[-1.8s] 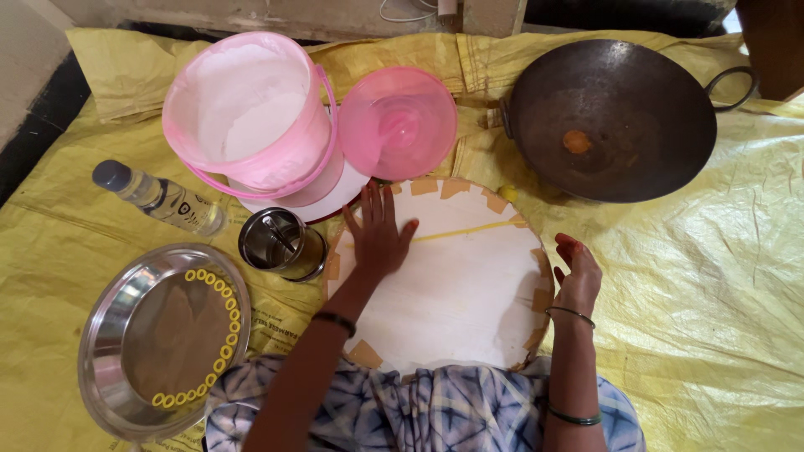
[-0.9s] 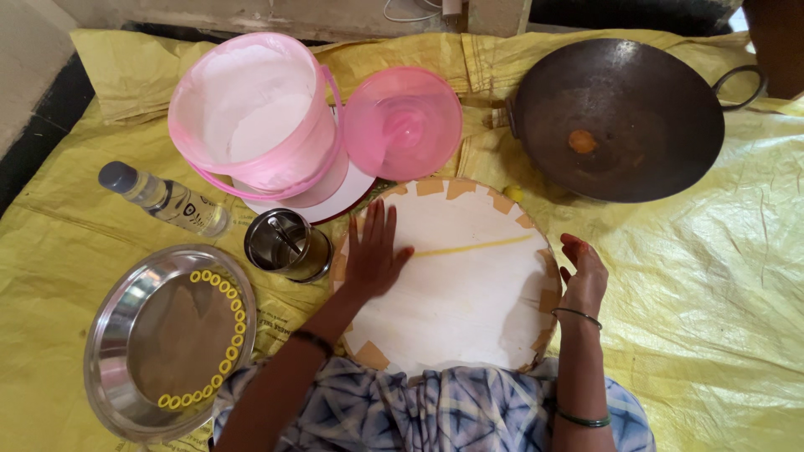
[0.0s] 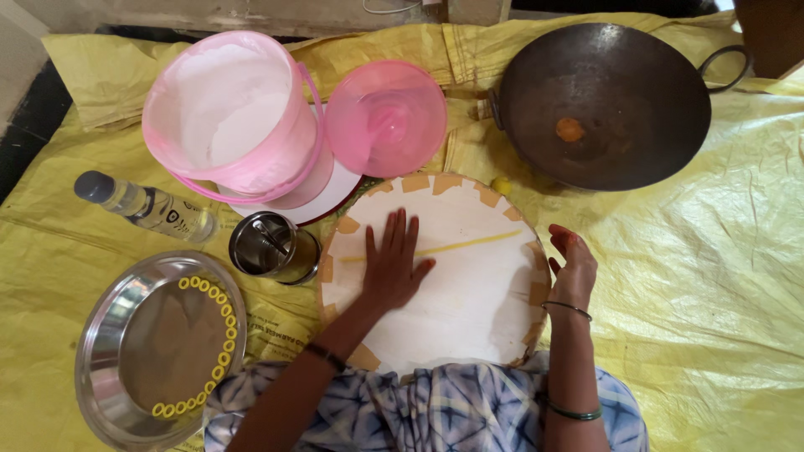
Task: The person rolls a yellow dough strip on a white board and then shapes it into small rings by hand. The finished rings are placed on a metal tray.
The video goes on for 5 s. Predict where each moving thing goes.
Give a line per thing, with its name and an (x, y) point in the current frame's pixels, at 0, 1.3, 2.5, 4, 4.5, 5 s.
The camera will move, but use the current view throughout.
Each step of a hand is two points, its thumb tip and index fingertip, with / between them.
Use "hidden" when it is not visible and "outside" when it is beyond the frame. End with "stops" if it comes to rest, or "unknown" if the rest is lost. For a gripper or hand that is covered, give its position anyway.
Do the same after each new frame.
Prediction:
long yellow dough strip: (433, 250) (418, 225) (437, 253) (430, 236) (431, 232) (432, 251)
left hand: (432, 263)/(411, 219) (478, 189)/(448, 153) (470, 259)/(446, 213) (415, 226)/(389, 189) (414, 212)/(384, 177) (396, 258)/(375, 216)

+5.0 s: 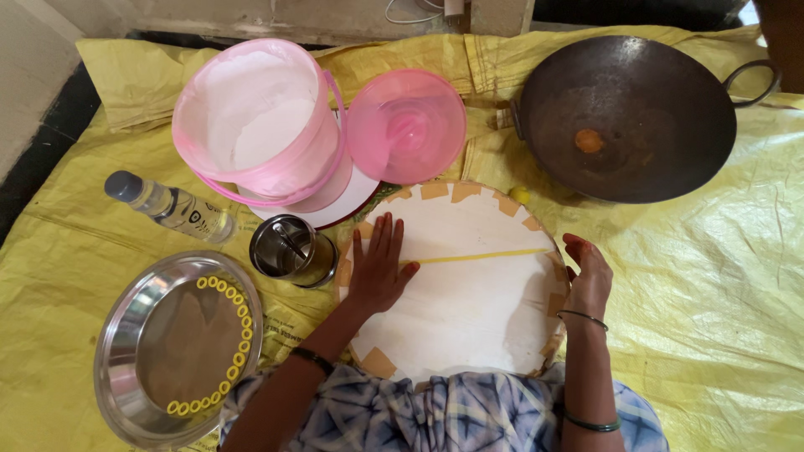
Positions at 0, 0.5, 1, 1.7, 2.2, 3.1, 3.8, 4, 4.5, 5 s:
long yellow dough strip: (452, 259) (445, 235) (444, 243) (454, 267) (457, 260) (453, 264) (447, 259) (448, 262) (446, 244) (447, 244)
left hand: (417, 264)/(397, 222) (410, 219)/(387, 182) (408, 226)/(386, 189) (446, 262)/(425, 217) (453, 245)/(431, 202) (497, 276)/(475, 229) (498, 264)/(479, 218) (500, 266)/(479, 219) (521, 230)/(499, 186) (517, 222)/(492, 181)

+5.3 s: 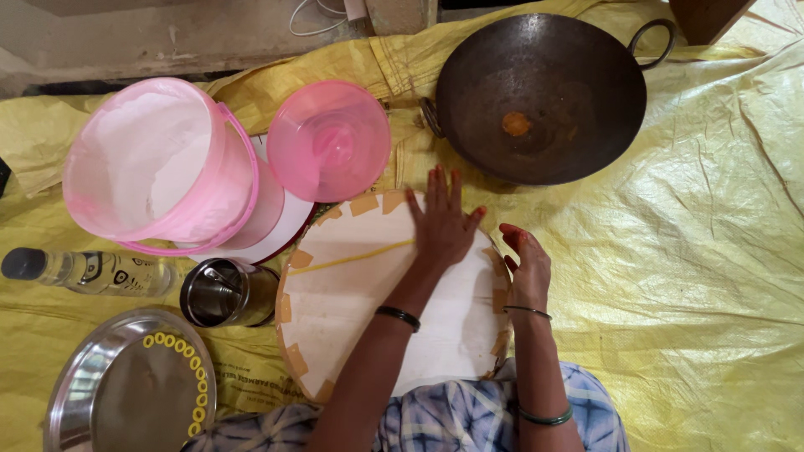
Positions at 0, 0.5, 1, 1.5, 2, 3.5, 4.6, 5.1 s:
long yellow dough strip: (383, 250) (384, 258) (388, 276) (382, 249) (383, 255) (385, 264) (386, 266) (387, 272)
left hand: (483, 208)/(452, 170) (487, 227)/(458, 185) (500, 270)/(478, 223) (453, 202)/(423, 164) (455, 234)/(427, 193) (434, 244)/(403, 203) (382, 251)/(354, 217) (299, 339)/(280, 313)
right hand: (525, 233)/(502, 227) (529, 233)/(504, 230) (527, 232)/(502, 228) (530, 232)/(507, 227) (527, 234)/(504, 229) (522, 236)/(499, 231) (520, 241)/(501, 235) (504, 245)/(504, 237)

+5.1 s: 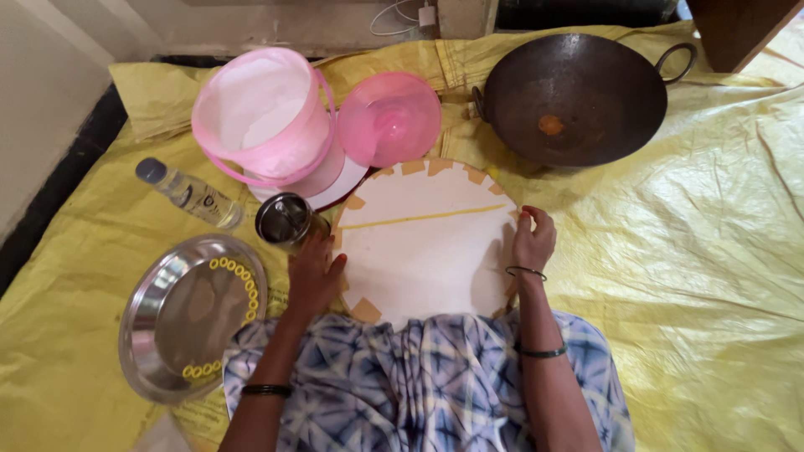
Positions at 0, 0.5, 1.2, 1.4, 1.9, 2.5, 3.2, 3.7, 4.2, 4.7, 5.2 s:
long yellow dough strip: (423, 217) (423, 217) (423, 217) (423, 217) (423, 217) (423, 217) (428, 225) (441, 223) (453, 213) (456, 214) (451, 218)
left hand: (343, 256)/(330, 236) (331, 313)/(325, 281) (406, 232)/(394, 205) (371, 223)/(364, 206) (357, 240)/(354, 224) (359, 237)/(360, 230) (356, 235)/(361, 233) (383, 247)/(387, 241) (394, 223)/(403, 228) (406, 212)/(416, 204) (409, 213)/(416, 210)
right hand: (526, 214)/(527, 209) (520, 238)/(517, 230) (508, 269)/(504, 260) (508, 270)/(503, 260) (510, 269)/(506, 260) (503, 276)/(501, 268) (460, 270)/(457, 262) (377, 242)/(378, 233) (406, 223)/(408, 216) (415, 224)/(415, 218) (418, 231)/(414, 228)

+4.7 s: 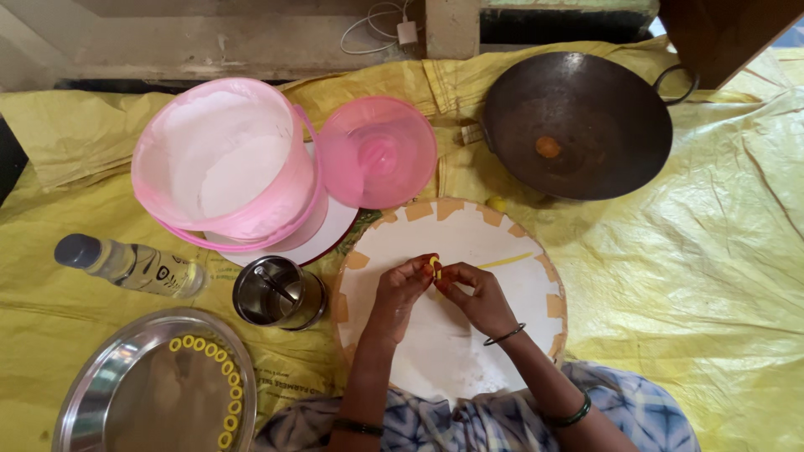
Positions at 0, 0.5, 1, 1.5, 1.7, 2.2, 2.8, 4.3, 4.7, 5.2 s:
long yellow dough strip: (484, 266) (476, 269) (477, 267) (475, 268) (474, 267) (471, 278) (463, 269) (451, 293) stops
small yellow dough ring: hidden hidden hidden (442, 282) (442, 285) (437, 275) (414, 257) (433, 264) stops
left hand: (429, 273)/(435, 260) (430, 272)/(434, 265) (436, 280)/(437, 270) (433, 292)/(441, 281) (437, 297)/(440, 286) (434, 285)/(433, 278) (409, 267)/(413, 254) (426, 271)/(435, 262) stops
right hand: (441, 285)/(438, 276) (442, 291)/(435, 287) (449, 291)/(439, 290) (449, 296)/(444, 302) (449, 296)/(445, 305) (460, 287)/(454, 290) (428, 301)/(426, 292) (441, 280)/(443, 271) (440, 276)/(444, 264) (439, 278)/(442, 264)

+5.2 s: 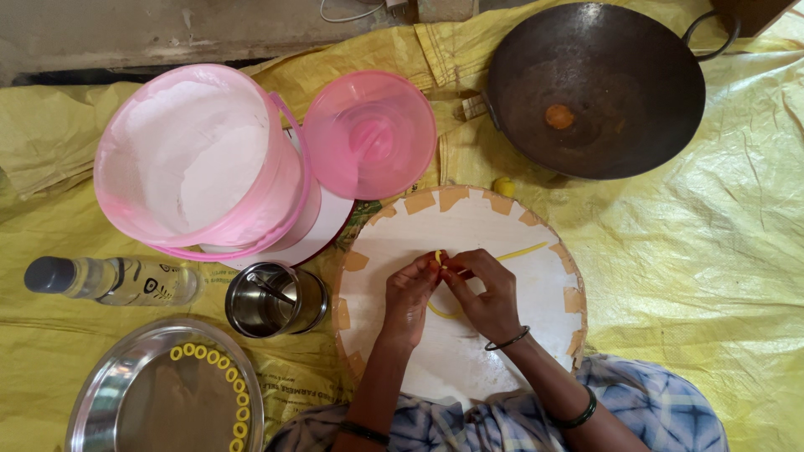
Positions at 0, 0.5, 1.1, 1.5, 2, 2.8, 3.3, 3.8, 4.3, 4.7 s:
right hand: (446, 274)/(448, 260) (450, 277)/(457, 270) (457, 271)/(456, 264) (464, 269)/(457, 259) (457, 270)/(446, 258) (453, 275)/(447, 266) (455, 272)/(451, 262) (445, 281)/(444, 253) (441, 286)/(441, 255) (441, 289)/(441, 255)

